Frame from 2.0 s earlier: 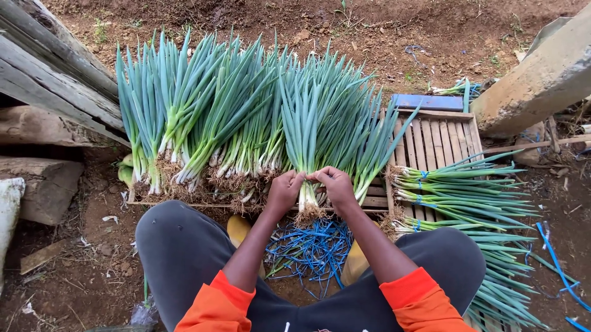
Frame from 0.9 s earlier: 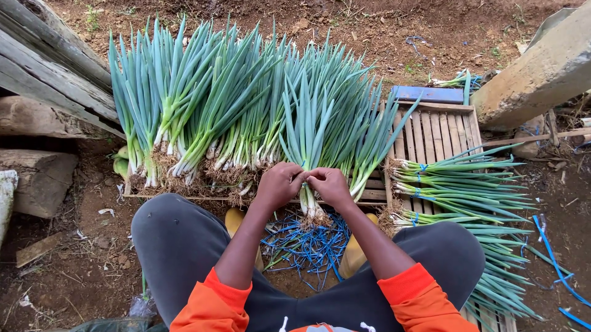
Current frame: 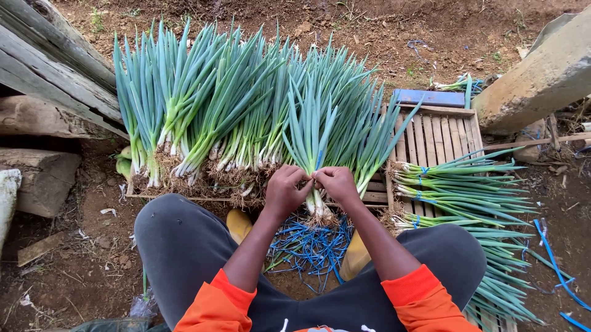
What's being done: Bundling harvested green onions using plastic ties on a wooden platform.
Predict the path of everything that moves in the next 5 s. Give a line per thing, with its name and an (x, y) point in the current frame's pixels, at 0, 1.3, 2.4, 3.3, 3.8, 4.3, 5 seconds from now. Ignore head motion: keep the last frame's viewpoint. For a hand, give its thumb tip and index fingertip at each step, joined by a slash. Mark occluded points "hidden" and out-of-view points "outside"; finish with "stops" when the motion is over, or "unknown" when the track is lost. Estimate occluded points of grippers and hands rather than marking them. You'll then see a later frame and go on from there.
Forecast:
blue plastic tie: (318, 168) (313, 180) (311, 173) (311, 177) stops
left hand: (313, 180)/(309, 181) (309, 183)/(311, 183) (301, 172)/(294, 169) (304, 177)/(303, 179) (299, 178)/(299, 175) (298, 179)/(299, 178) (305, 181)/(305, 180)
right hand: (313, 176)/(310, 181) (318, 180)/(319, 170) (325, 173)/(323, 177) (323, 176)/(324, 179) (318, 177)/(317, 181) (317, 177)/(318, 181) (311, 181)/(312, 176)

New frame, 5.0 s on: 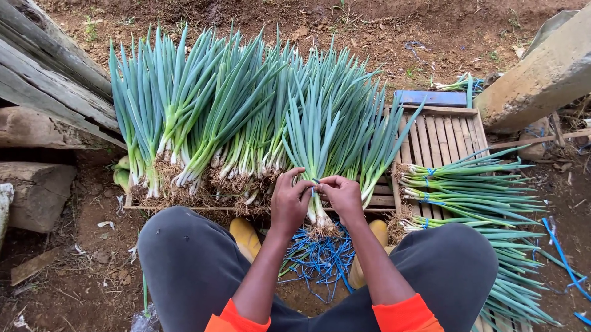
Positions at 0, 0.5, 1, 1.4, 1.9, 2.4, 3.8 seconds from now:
right hand: (318, 187)/(318, 181) (313, 196)/(307, 191) (312, 191)/(309, 191) (317, 189)/(312, 189) (321, 185)/(315, 182) (318, 190)/(318, 180) (316, 193)/(317, 191)

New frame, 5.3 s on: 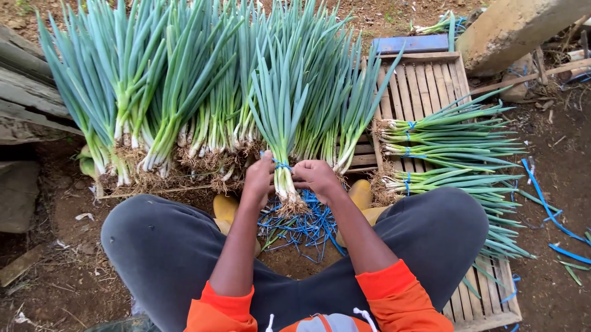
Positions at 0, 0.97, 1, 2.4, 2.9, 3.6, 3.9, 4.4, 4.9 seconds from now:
green onion bunch: (280, 120) (399, 110) (408, 109) (482, 81) (445, 96) (430, 101) stops
blue plastic tie: (282, 166) (330, 165) (335, 162) (425, 93) (403, 106) (398, 106) stops
left hand: (269, 149)/(273, 161) (319, 193)/(315, 180) (319, 191)/(316, 178) (402, 95)/(401, 99) (393, 111)/(378, 116) (320, 172)/(321, 172) (288, 201)/(289, 203) (295, 224)/(291, 228) (304, 213)/(302, 208)
right hand: (291, 172)/(292, 174) (341, 130)/(341, 132) (348, 127)/(346, 129) (541, 77)/(564, 77) (509, 72)/(537, 59) (488, 65)/(502, 50) (457, 65)/(456, 51) (423, 131)/(423, 121) (386, 140)/(385, 132)

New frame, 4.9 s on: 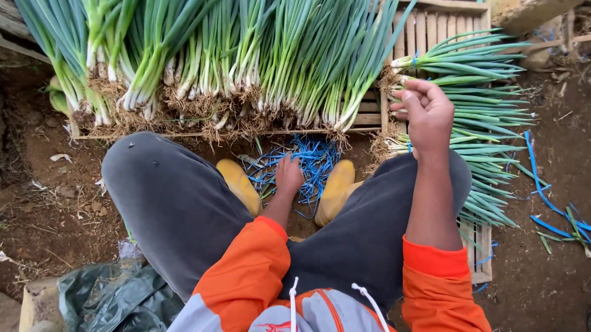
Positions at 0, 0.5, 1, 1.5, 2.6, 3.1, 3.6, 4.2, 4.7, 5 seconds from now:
green onion bunch: (157, 46) (157, 46) (157, 46) (157, 46) (157, 46) (157, 46) (157, 46) (157, 46) (157, 46) (162, 23)
blue plastic tie: hidden hidden (278, 153) (292, 92) (335, 41) (282, 38) (327, 95) (302, 76) (282, 77) (287, 78)
left hand: (300, 170)/(299, 164) (299, 162)/(299, 160) (279, 157)/(278, 156) (286, 118)/(287, 118) (262, 86)/(266, 98) (294, 101)/(297, 109) (306, 123)/(303, 134) (285, 105)/(281, 111) (190, 65)/(174, 55) (156, 67)/(133, 55)
right hand: (406, 94)/(406, 84) (381, 53)/(380, 44) (365, 64)/(364, 55) (311, 110)/(312, 100) (388, 7)/(373, 6) (291, 70)/(280, 82) (358, 41)/(354, 40) (323, 59)/(322, 21) (299, 90)/(296, 94) (299, 90)/(295, 92)

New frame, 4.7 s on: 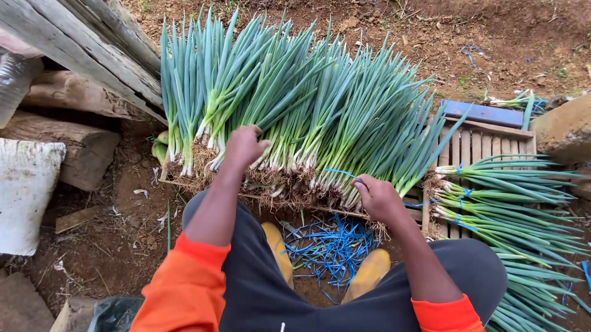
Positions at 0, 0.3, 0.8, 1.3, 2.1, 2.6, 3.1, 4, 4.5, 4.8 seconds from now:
green onion bunch: (259, 115) (256, 113) (259, 111) (280, 101) (324, 118) (337, 125) (306, 131) (310, 126) (307, 127) (302, 132)
blue plastic tie: (344, 173) (347, 174) (352, 176) (356, 175) (355, 158) (359, 172) (351, 171) (350, 159) (342, 176) (342, 177)
left hand: (272, 149)/(262, 139) (242, 142)/(229, 132) (242, 148)/(238, 146) (294, 140)/(278, 148) (356, 165)/(354, 168) (361, 173)/(355, 171) (329, 163)/(326, 159) (337, 154)/(331, 154) (338, 150)/(337, 155) (333, 149)/(331, 166)
right hand: (357, 187)/(353, 188) (356, 186)/(351, 186) (359, 186)/(356, 182) (358, 186)/(353, 180) (367, 169)/(359, 167) (358, 179)/(350, 175) (358, 179)/(351, 173) (365, 174)/(356, 170) (328, 199)/(334, 177) (329, 196)/(340, 172)

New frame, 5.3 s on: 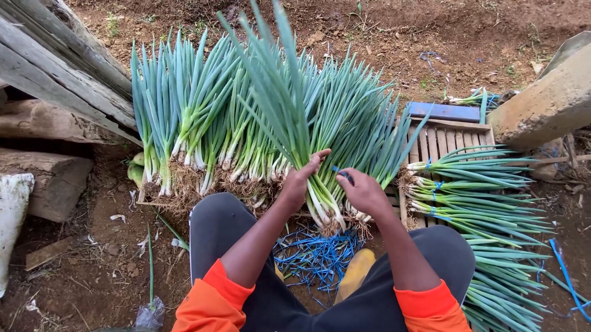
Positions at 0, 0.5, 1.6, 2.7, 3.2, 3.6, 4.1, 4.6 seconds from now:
green onion bunch: (295, 143) (310, 137) (290, 138) (279, 140) (310, 139) (313, 139) (315, 156) (327, 151)
blue plastic tie: (336, 170) hidden (332, 175) (310, 171) (324, 184) (328, 182) hidden hidden
left hand: (318, 156)/(328, 151) (337, 174)/(338, 164) (328, 159)/(335, 171) (300, 148)/(322, 167) (338, 168)/(331, 180) (342, 173)/(322, 189) (326, 184)/(295, 182) (323, 186)/(312, 175)
right hand: (337, 182)/(337, 180) (333, 187)/(323, 187) (328, 185)/(327, 187) (318, 193)/(312, 182) (323, 183)/(319, 184) (330, 185)/(326, 184) (317, 202)/(312, 203) (324, 197)/(320, 200)

